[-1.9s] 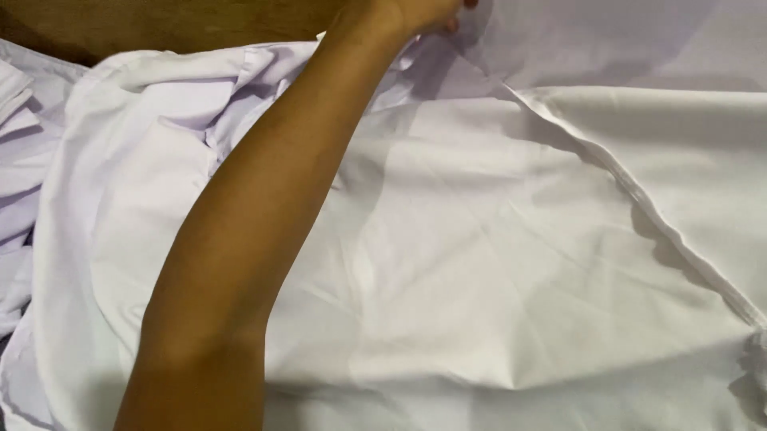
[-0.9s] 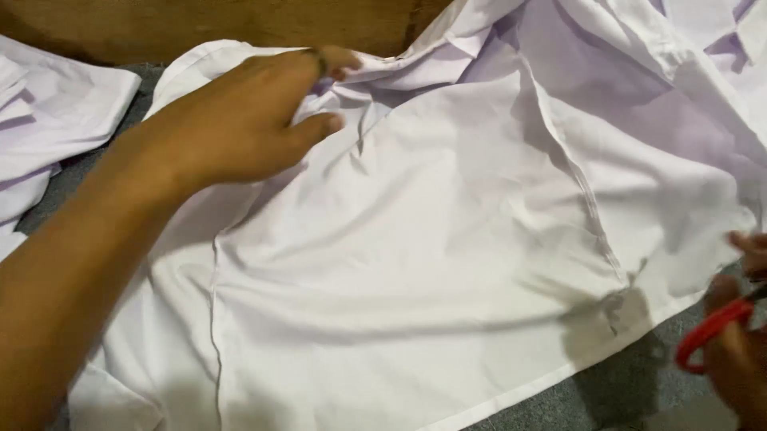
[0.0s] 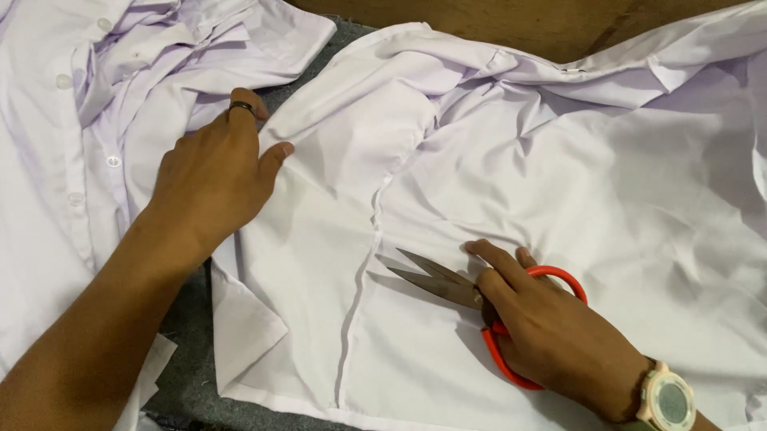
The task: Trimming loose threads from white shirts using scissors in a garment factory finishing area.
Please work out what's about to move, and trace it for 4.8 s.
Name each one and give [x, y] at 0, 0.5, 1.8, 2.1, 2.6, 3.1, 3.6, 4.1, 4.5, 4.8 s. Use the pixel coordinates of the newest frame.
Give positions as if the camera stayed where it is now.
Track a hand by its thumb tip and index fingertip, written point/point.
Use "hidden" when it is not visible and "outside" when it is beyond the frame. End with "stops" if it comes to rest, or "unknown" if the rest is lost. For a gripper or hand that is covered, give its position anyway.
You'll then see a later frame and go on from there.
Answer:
red-handled scissors: [485, 299] [540, 308] [547, 283] [474, 217] [477, 232] [482, 235] [485, 231] [483, 231] [504, 204] [486, 199]
white shirt with black crest patch: [503, 233] [506, 232] [513, 211] [518, 221] [493, 205] [492, 211] [498, 209] stops
left hand: [283, 146]/[256, 124] [352, 343]/[386, 203] [367, 138]/[337, 86] [364, 90]/[350, 78] [311, 82]/[293, 35] [392, 194]/[382, 125] [401, 104]/[395, 101] [402, 106]/[404, 118] [406, 86]/[404, 102] [371, 115]/[375, 128]
right hand: [506, 305]/[485, 294] [556, 328]/[523, 304] [509, 318]/[515, 226] [448, 242]/[476, 224] [455, 256]/[483, 233] [458, 254]/[479, 228] [454, 255]/[474, 214] [456, 254]/[474, 220] [481, 221]/[486, 182] [468, 217]/[476, 189]

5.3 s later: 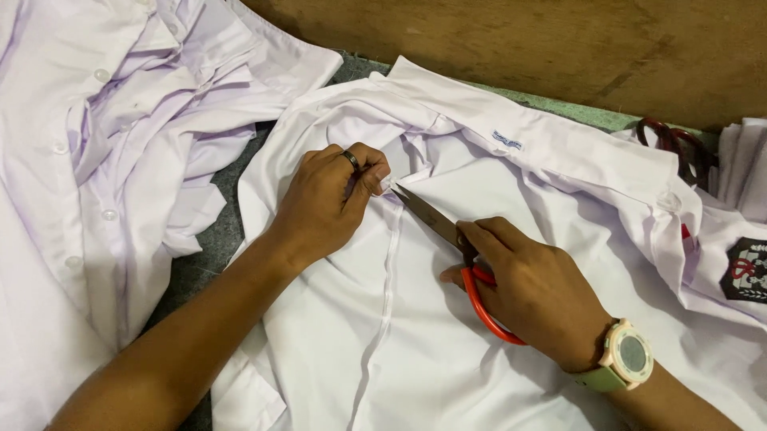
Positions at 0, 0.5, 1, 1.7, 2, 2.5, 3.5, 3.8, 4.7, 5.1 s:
red-handled scissors: [467, 254] [466, 252] [461, 253] [450, 248] [448, 247] [460, 249] [471, 238] [473, 236] [473, 246] [481, 258]
left hand: [372, 173]/[377, 187] [379, 169]/[382, 178] [383, 170]/[384, 176] [385, 173]/[385, 180] [382, 172]/[387, 180] [359, 141]/[365, 149] [477, 21]/[478, 32] [493, 38]/[488, 42] [385, 166]/[388, 171] [380, 184]/[391, 170]
right hand: [455, 273]/[460, 228] [444, 268]/[462, 231] [442, 271]/[462, 225] [431, 262]/[451, 218] [433, 261]/[451, 220] [440, 265]/[463, 229] [448, 254]/[469, 218] [447, 252]/[471, 218] [449, 257]/[472, 220] [467, 273]/[471, 235]

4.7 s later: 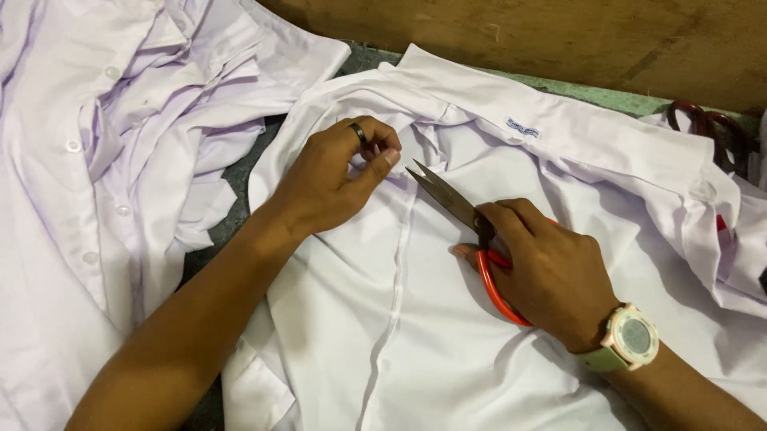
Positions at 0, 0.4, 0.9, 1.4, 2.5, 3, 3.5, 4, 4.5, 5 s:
red-handled scissors: [484, 237] [493, 249] [492, 238] [481, 261] [467, 257] [465, 254] [459, 252] [462, 284] [473, 280] [518, 247]
left hand: [389, 155]/[394, 160] [386, 175]/[397, 159] [391, 166]/[394, 172] [391, 164]/[392, 172] [393, 163]/[395, 169] [395, 165]/[397, 167] [396, 164]/[395, 167] [516, 54]/[522, 77] [498, 52]/[569, 31] [381, 215]/[383, 207]
right hand: [459, 249]/[484, 210] [478, 266]/[482, 226] [495, 262]/[487, 205] [499, 237]/[440, 258] [476, 229]/[426, 263] [471, 217]/[417, 248] [465, 222]/[417, 240] [460, 281]/[419, 283] [469, 270]/[430, 283] [540, 224]/[472, 226]

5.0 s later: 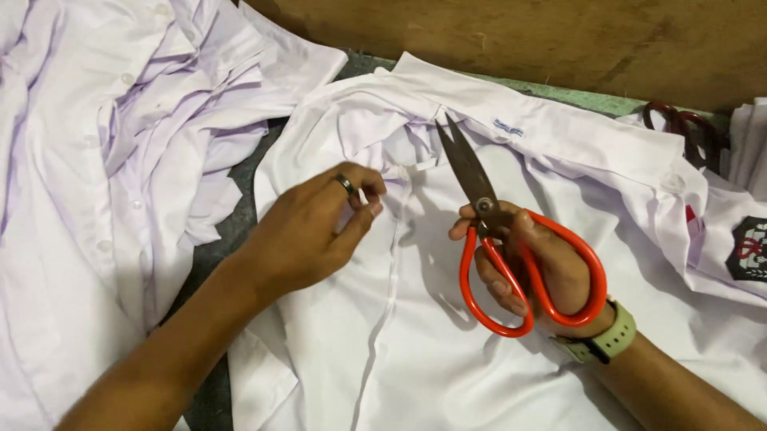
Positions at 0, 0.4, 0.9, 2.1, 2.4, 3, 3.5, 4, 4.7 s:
red-handled scissors: [501, 233] [481, 322] [502, 367] [493, 357] [494, 355] [493, 351] [492, 344] [495, 342] [502, 331]
left hand: [376, 205]/[379, 198] [381, 311]/[370, 281] [382, 312]/[370, 299] [377, 290]/[362, 300] [376, 289]/[365, 295] [395, 232]/[401, 236] [533, 40]/[554, 47] [541, 70]/[572, 42] [337, 227]/[324, 216]
right hand: [519, 212]/[460, 216] [454, 348]/[454, 306] [525, 401]/[488, 339] [515, 390]/[483, 330] [517, 386]/[487, 332] [511, 381]/[479, 324] [504, 360]/[476, 318] [509, 360]/[476, 313] [508, 351]/[490, 297]

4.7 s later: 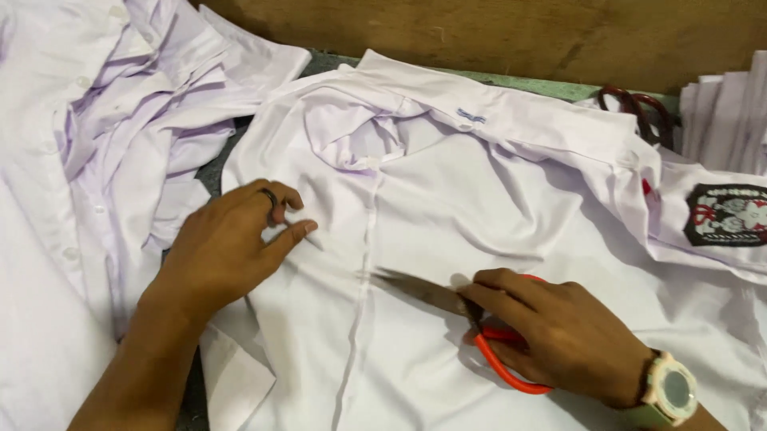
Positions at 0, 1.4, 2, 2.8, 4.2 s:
red-handled scissors: [477, 318] [586, 207] [566, 222] [490, 301] [447, 343]
white shirt with black crest patch: [467, 249] [464, 247] [456, 247] [464, 246] [445, 244]
left hand: [306, 226]/[294, 217] [249, 250]/[252, 173] [251, 208]/[254, 177] [368, 389]/[375, 238] [333, 176]/[324, 172]
right hand: [485, 338]/[463, 286] [583, 229]/[588, 181] [558, 242]/[577, 191] [499, 337]/[477, 279] [435, 381]/[424, 312]

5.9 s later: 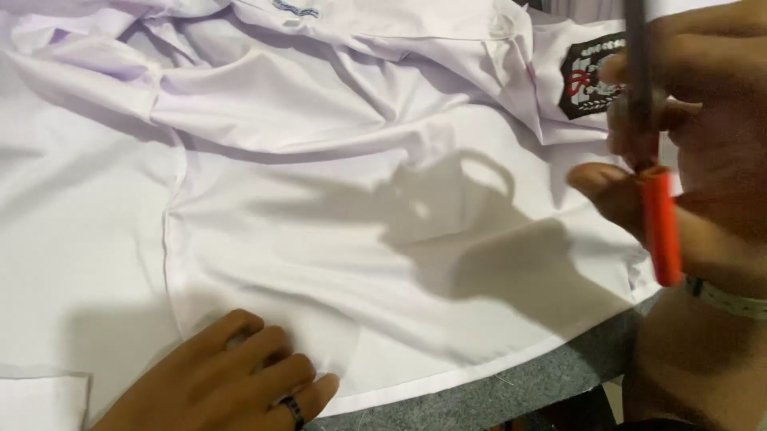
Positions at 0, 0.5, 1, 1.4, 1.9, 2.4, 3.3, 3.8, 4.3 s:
red-handled scissors: [650, 156] [594, 160] [538, 164] [379, 260] [395, 236] [370, 249] [362, 218] [302, 218] [305, 216]
white shirt with black crest patch: [324, 198] [326, 189] [318, 194] [310, 199] [301, 195] [288, 219] [325, 216] [309, 209] [295, 195]
left hand: [309, 386]/[327, 381] [317, 378]/[275, 409] unknown

